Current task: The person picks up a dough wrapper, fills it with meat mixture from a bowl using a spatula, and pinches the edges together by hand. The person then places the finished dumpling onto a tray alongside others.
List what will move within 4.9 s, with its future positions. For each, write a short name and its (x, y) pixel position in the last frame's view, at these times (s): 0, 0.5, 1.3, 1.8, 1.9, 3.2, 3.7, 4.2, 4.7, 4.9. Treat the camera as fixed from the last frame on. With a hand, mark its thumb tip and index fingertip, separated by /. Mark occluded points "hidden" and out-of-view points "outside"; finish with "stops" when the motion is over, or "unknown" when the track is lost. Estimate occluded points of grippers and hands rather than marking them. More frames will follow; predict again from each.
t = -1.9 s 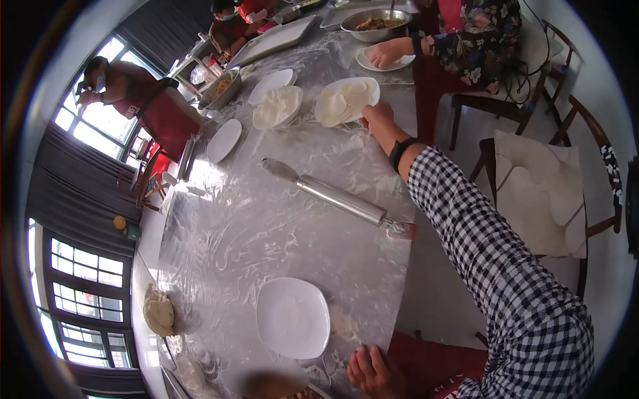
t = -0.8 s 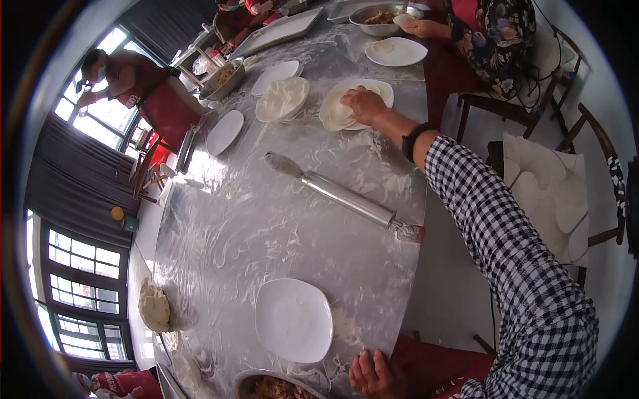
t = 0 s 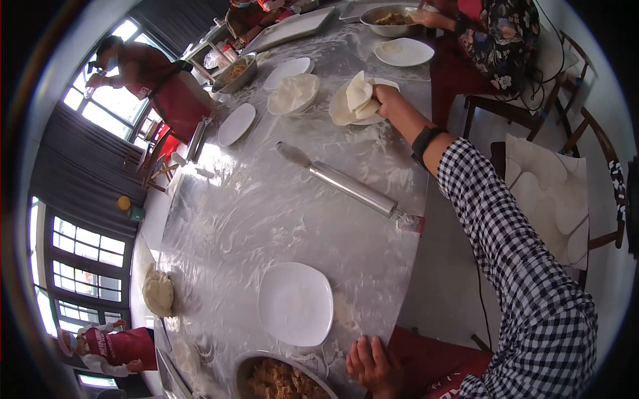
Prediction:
small stack of dough wrappers: (360, 96) (292, 165) (283, 331) (305, 365) stops
single round dumpling wrapper: hidden hidden hidden (301, 328) (310, 337) outside outside outside stops
left hand: (389, 347)/(377, 338) (383, 352)/(372, 341) outside/(407, 398) outside outside outside outside outside stops
right hand: (362, 86)/(359, 84) (298, 155)/(289, 144) (299, 318)/(293, 320) (288, 320)/(288, 316) (296, 327)/(295, 322) outside outside outside outside outside

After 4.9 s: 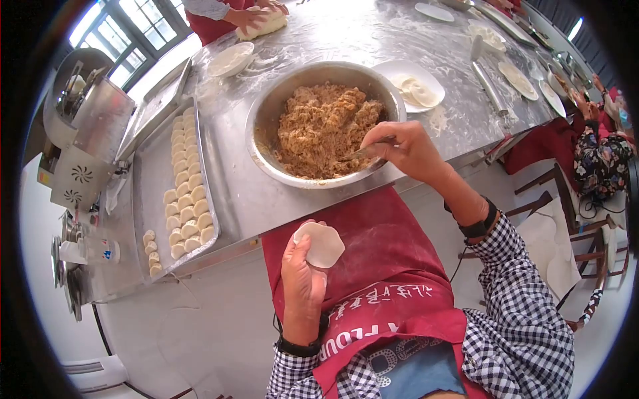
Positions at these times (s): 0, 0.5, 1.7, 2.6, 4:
metal filling spatula: (367, 150) (368, 151) (343, 222) (372, 157) (353, 194)
single round dumpling wrapper: (319, 244) (318, 237) (310, 223) (315, 223) (312, 218)
left hand: (308, 235)/(311, 222) (298, 226)/(309, 213) (285, 218)/(301, 205) (291, 217)/(304, 205) (288, 210)/(303, 197)
right hand: (371, 150)/(369, 144) (373, 144)/(370, 141) (373, 242)/(369, 235) (396, 158)/(391, 153) (385, 193)/(380, 188)

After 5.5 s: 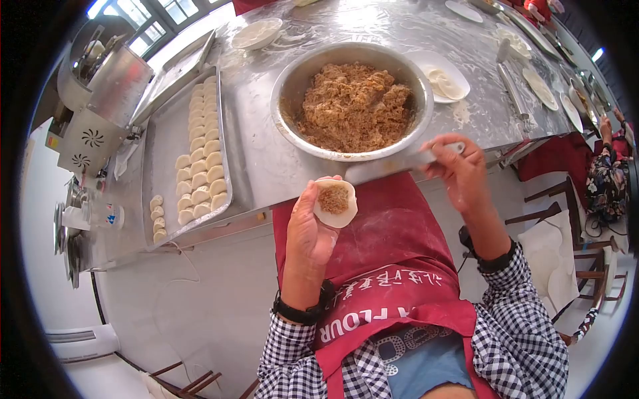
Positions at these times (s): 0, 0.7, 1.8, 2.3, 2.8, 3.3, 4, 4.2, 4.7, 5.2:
metal filling spatula: (401, 163) (398, 127) stops
single round dumpling wrapper: (333, 202) (340, 212) (343, 225) (338, 225) (337, 229) (340, 230) (383, 206) (386, 216) (389, 220) (383, 227)
left hand: (312, 184)/(324, 178) (317, 199)/(335, 185) (356, 233)/(350, 199) (353, 234)/(343, 200) (354, 228)/(345, 201) (355, 230)/(346, 199) (406, 211)/(382, 166) (407, 223)/(375, 173) (409, 226)/(383, 177) (394, 228)/(378, 192)
right hand: (437, 146)/(430, 144) (404, 184)/(401, 163) (359, 214)/(365, 204) (360, 225)/(369, 207) (351, 225)/(361, 212) (353, 225)/(365, 205) (412, 195)/(426, 171) (403, 213)/(419, 187) (409, 214)/(424, 210) (402, 216)/(414, 210)

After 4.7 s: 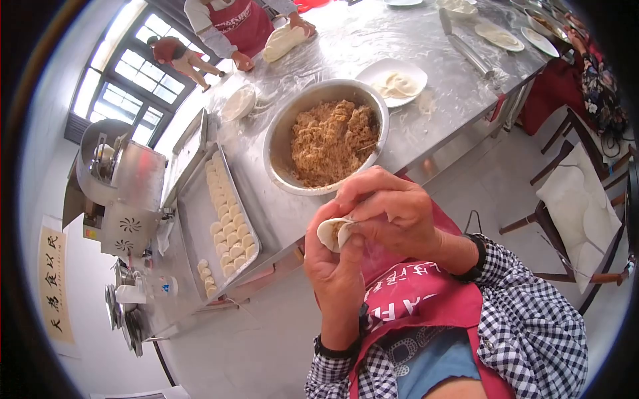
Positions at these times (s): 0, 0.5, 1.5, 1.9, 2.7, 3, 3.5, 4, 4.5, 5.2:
single round dumpling wrapper: (335, 233) (337, 239) (341, 242) (344, 243) (347, 235) (344, 236) (340, 241) (340, 240) (341, 238) (342, 232)
left hand: (353, 233)/(329, 203) (349, 237)/(333, 214) stops
right hand: (349, 224)/(355, 218) (346, 227)/(351, 220) (347, 231)/(348, 226) (349, 235)/(352, 231) (343, 233)/(347, 222) (348, 235)/(348, 228) (345, 231)/(346, 226) (345, 235)/(346, 229) (344, 231)/(343, 226) (342, 230)/(343, 222)

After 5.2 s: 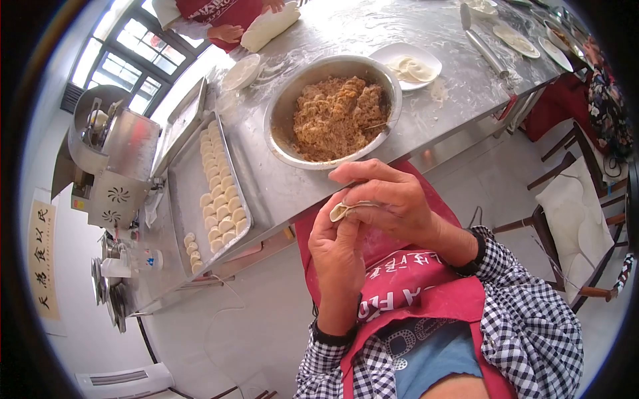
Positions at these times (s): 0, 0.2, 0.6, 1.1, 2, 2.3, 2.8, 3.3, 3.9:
single round dumpling wrapper: (348, 210) (347, 212) (358, 210) (361, 203) (368, 219) (369, 217) (367, 216) (371, 222) (368, 217)
left hand: (351, 211)/(343, 188) (357, 213)/(342, 187) (355, 214)/(332, 183) (341, 208)/(354, 184) (321, 208)/(360, 193) (336, 210)/(361, 191) (334, 210)/(358, 194) (321, 207)/(360, 195) (325, 208)/(357, 189)
right hand: (350, 208)/(352, 199) (350, 209)/(351, 201) (355, 212)/(350, 203) (354, 204)/(356, 197) (358, 220)/(353, 211) (357, 213)/(358, 207) (357, 224)/(353, 211) (359, 224)/(359, 216) (358, 230)/(357, 220)

